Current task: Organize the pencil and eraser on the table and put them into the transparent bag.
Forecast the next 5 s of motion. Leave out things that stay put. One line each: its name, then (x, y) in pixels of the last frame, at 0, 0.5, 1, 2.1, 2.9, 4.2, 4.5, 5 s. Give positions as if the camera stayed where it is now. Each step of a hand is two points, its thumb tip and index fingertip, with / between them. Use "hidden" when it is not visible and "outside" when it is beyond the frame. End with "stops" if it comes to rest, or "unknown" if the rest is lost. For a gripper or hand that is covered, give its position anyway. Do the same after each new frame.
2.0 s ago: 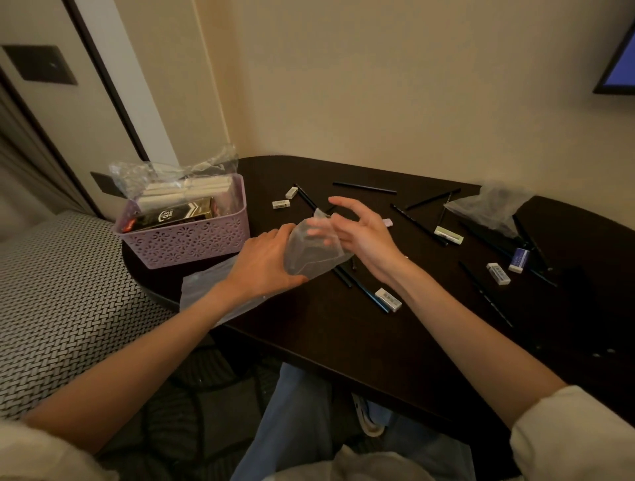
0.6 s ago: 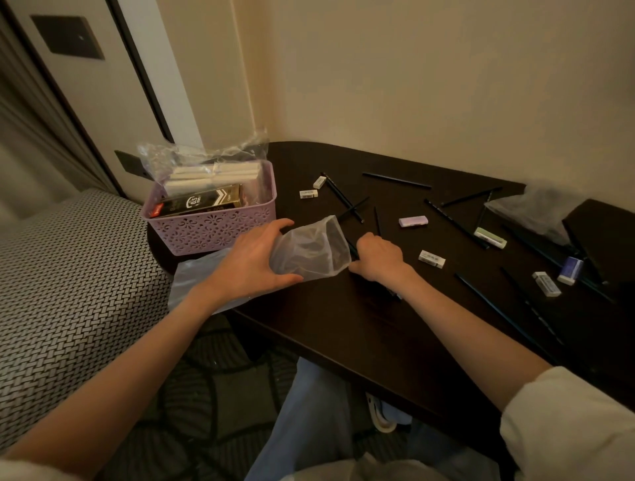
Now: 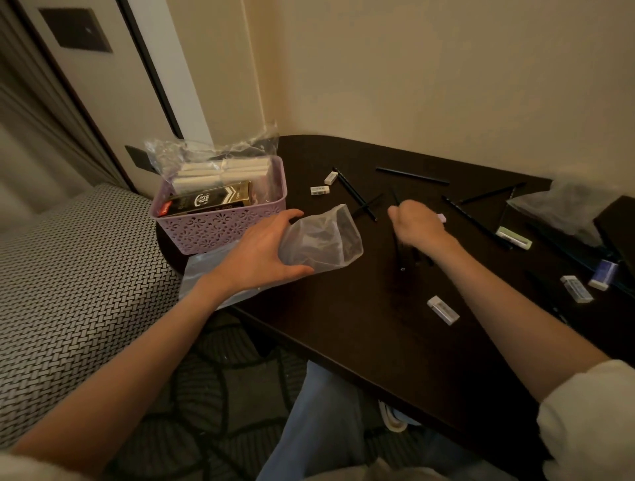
transparent plastic bag: (293, 248) (297, 247) (319, 252) (330, 258) (334, 263) (325, 273) (327, 273) (332, 271)
bunch of dark teal pencils: (409, 230) (401, 238) (468, 180) (438, 245) (410, 236) hidden hidden hidden
bunch of dark teal pencils: (561, 315) (561, 315) (561, 315) (561, 315) (561, 315) (591, 341) (601, 344) (597, 344)
left hand: (316, 268)/(304, 210) (322, 265)/(310, 208) (342, 268)/(331, 215) (400, 227)/(382, 219) (382, 208)/(382, 222) (423, 245)/(424, 255) (422, 243)/(425, 253) (427, 240)/(431, 252)
right hand: (398, 217)/(397, 230) (384, 233)/(397, 236) (459, 167)/(443, 177) (413, 242)/(404, 242) (419, 218)/(413, 222) (557, 316)/(566, 314) (569, 333)/(579, 330) (569, 332)/(580, 333)

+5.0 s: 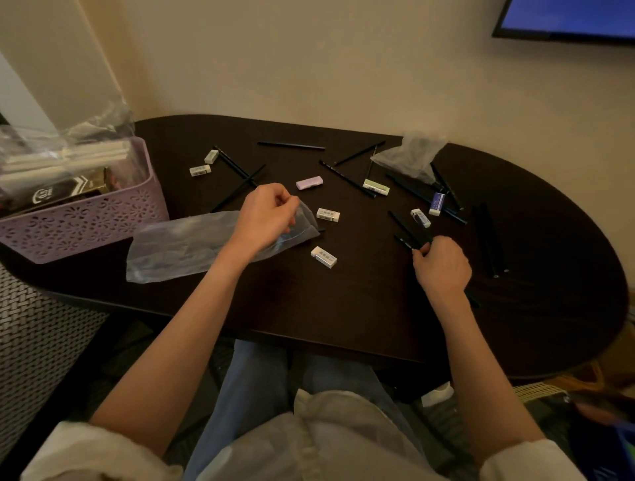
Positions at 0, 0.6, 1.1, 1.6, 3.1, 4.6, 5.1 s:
transparent plastic bag: (210, 242) (224, 243) (211, 245) (194, 241) (225, 184) (167, 193) (160, 201)
bunch of dark teal pencils: (432, 254) (435, 218) (393, 241) (372, 187) hidden hidden hidden
left hand: (295, 196)/(299, 206) (305, 198)/(309, 208) (292, 197)/(296, 206) (277, 186)/(278, 199) (211, 106)/(221, 123) (144, 113)/(157, 125) (140, 119)/(152, 130)
right hand: (416, 251)/(424, 250) (424, 217)/(432, 204) (371, 231)/(381, 234) (374, 168)/(370, 174) (284, 143)/(273, 161) (234, 159)/(233, 157) (229, 160)/(237, 159)

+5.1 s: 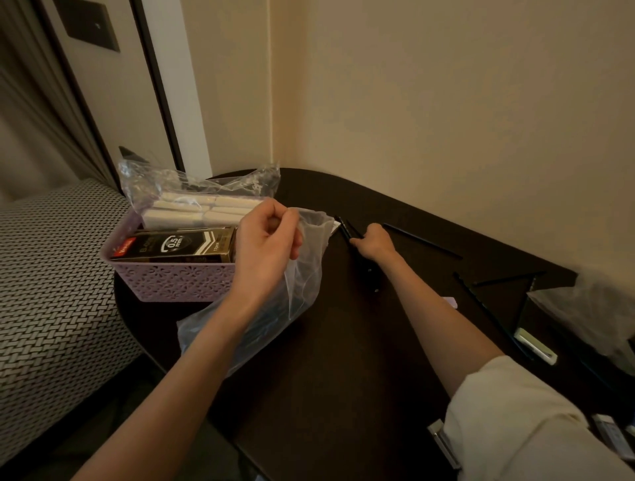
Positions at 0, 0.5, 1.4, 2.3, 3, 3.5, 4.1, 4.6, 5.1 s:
transparent plastic bag: (276, 300) (278, 306) (279, 305) (312, 327) (300, 333) (307, 330) stops
bunch of dark teal pencils: (361, 253) (386, 251) (382, 252) (538, 260) (398, 285) (397, 300) (398, 296) hidden hidden
left hand: (292, 207)/(298, 218) (299, 216)/(305, 229) (308, 215)/(314, 233) (402, 273)/(384, 266) (366, 262)/(366, 272) (368, 263)/(368, 275) (372, 264)/(372, 274) stops
right hand: (350, 240)/(358, 241) (373, 247)/(382, 251) (369, 254)/(374, 257) (524, 247)/(501, 253) (408, 259)/(372, 280) (413, 274)/(406, 277) (421, 284)/(422, 278) (409, 283)/(406, 275) (373, 305)/(376, 297)

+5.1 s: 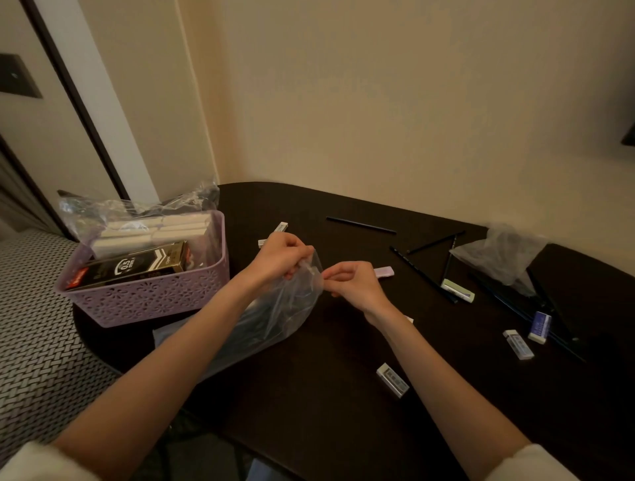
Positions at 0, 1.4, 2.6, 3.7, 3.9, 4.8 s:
transparent plastic bag: (264, 312) (302, 303) (301, 306) (263, 280) (263, 278) (289, 279)
pair of dark teal pencils: (424, 268) (431, 248) (404, 218) hidden hidden hidden
left hand: (312, 247)/(313, 255) (336, 234)/(340, 241) (338, 231)/(342, 240) (265, 166)/(269, 178) (264, 172)/(270, 180) (307, 201)/(314, 207)
right hand: (317, 283)/(318, 275) (418, 245)/(439, 232) (387, 213)/(376, 226) (306, 200)/(300, 200) (315, 198)/(302, 195) (362, 232)/(358, 224)

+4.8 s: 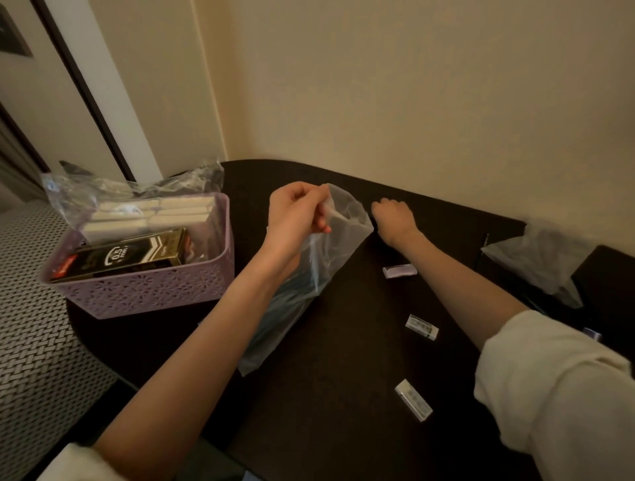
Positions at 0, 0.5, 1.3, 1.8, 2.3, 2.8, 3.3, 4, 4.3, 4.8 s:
transparent plastic bag: (301, 280) (324, 293) (320, 299) (315, 302) (305, 299) (308, 295) (359, 323) (362, 352) (361, 350) (360, 346)
pair of dark blue pencils: (382, 210) (480, 243) (432, 222) (496, 153) (402, 193) hidden hidden hidden hidden hidden
left hand: (325, 189)/(332, 196) (354, 207)/(361, 215) (345, 207)/(353, 216) (341, 203)/(350, 214) (332, 192)/(338, 206) (333, 185)/(340, 200) (394, 244)/(399, 250) (476, 295)/(483, 306) (473, 291)/(477, 298) (466, 285)/(472, 293)
right hand: (382, 222)/(378, 213) (473, 252)/(476, 249) (422, 222)/(428, 227) (491, 132)/(468, 159) (371, 202)/(363, 213) (401, 185)/(393, 188) (543, 304)/(529, 296) outside outside outside

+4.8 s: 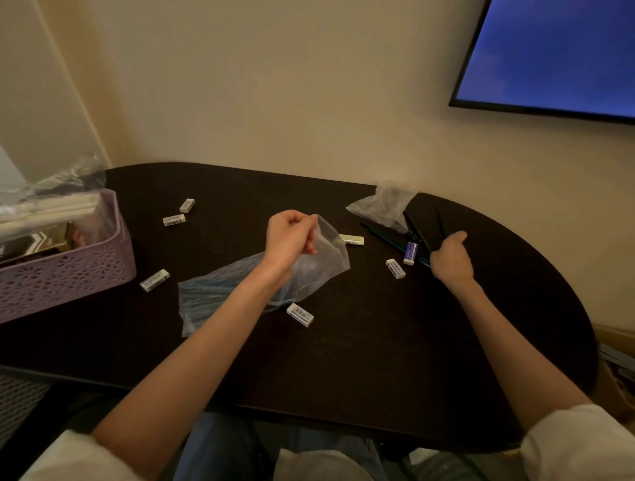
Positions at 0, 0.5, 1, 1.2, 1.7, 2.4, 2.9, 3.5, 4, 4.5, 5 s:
transparent plastic bag: (248, 280) (275, 283) (271, 281) (269, 280) (269, 277) (266, 268) (259, 263) (216, 250) (204, 236) (255, 247) (269, 249)
bunch of dark teal pencils: (446, 248) (416, 240) (385, 236) (391, 236) (389, 242) (384, 141) (322, 186) (261, 160) hidden hidden hidden
few dark pencils: (419, 234) (419, 234) (419, 234) (419, 234) (419, 234) (419, 234) hidden hidden hidden hidden (386, 241)
blue-sleeved eraser: (410, 253) (405, 248) (370, 264) stops
left hand: (313, 217)/(319, 222) (301, 215)/(306, 220) (296, 213)/(301, 219) (289, 211)/(295, 218) (289, 211)/(294, 217) (283, 196)/(289, 203) (275, 184)/(280, 192) (217, 136)/(227, 144) (190, 118)/(197, 128) (268, 161)/(275, 168) (286, 173)/(292, 181)
right hand: (437, 252)/(453, 239) (400, 256)/(412, 249) (371, 246)/(376, 246) (390, 246)/(395, 232) (385, 256)/(392, 248) (382, 119)/(366, 145) (297, 191)/(295, 199) (240, 159)/(248, 167) (252, 113)/(248, 118) (377, 214)/(376, 205) (385, 241)/(387, 238)

